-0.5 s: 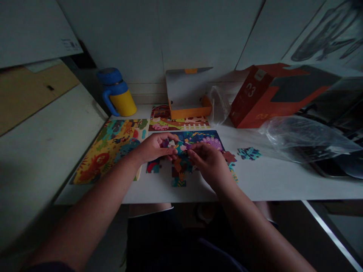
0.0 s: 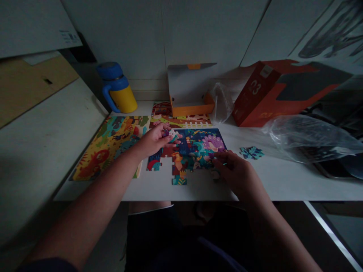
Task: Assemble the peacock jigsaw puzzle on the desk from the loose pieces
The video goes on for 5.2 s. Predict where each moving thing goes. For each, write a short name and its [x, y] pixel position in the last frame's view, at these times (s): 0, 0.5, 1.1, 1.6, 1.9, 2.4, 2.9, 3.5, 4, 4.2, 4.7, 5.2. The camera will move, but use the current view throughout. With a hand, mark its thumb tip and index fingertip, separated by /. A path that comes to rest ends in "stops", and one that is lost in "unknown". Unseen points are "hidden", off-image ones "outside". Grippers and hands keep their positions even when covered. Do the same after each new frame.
purple and teal foliage puzzle piece: [218, 156] [195, 174] [193, 176] stops
white rabbit puzzle piece: [171, 134] [169, 131] [172, 131] [181, 143] [182, 150] [210, 172] [211, 174] stops
reddish-brown puzzle piece: [230, 156] [230, 156] [230, 156] [230, 156] [230, 156] [230, 156] [230, 156] [230, 156] [230, 155] [229, 155] [181, 161] [169, 163]
left hand: [176, 138]/[171, 132] [174, 134]/[171, 128] [175, 136]/[173, 128] [178, 151]/[183, 138] [179, 161]/[189, 143] [177, 140]/[177, 139] [177, 141]/[176, 141] [176, 140]/[175, 140] [175, 138]/[174, 139] [175, 137]/[174, 138] [181, 157]/[185, 152] [173, 158]/[176, 158]
right hand: [213, 160]/[211, 157] [198, 176]/[196, 171] [196, 174]/[193, 173] [196, 166]/[196, 158] [185, 152]/[185, 151] [209, 170]/[208, 167] [209, 174]/[207, 171] [215, 175]/[213, 168] [230, 161]/[237, 157] [230, 161]/[239, 156] [184, 167]/[192, 167] [203, 165]/[207, 169]

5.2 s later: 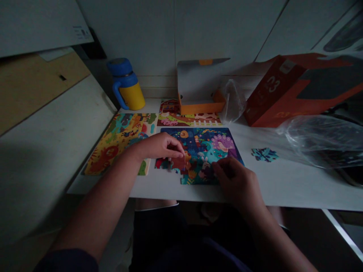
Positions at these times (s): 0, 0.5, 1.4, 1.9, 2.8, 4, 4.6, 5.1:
teal leaf-patterned corner puzzle piece: [270, 155] [270, 155] [272, 153] [269, 154] [220, 180] [163, 181] [162, 183] [161, 186]
teal leaf-patterned puzzle piece: [258, 154] [258, 154] [258, 154] [258, 154] [258, 154] [263, 159] [261, 160] [211, 170]
left hand: [182, 156]/[184, 156] [178, 156]/[179, 156] [178, 157]/[177, 156] [180, 149]/[178, 148] [212, 175]/[211, 166] [161, 176]/[164, 174] [160, 187]/[160, 179] [161, 194]/[164, 186]
right hand: [214, 165]/[217, 169] [213, 168]/[216, 172] [264, 156]/[277, 151] [266, 158]/[281, 154] [220, 191]/[220, 185] [258, 161]/[263, 152] [262, 165]/[269, 162] [214, 177]/[211, 172]

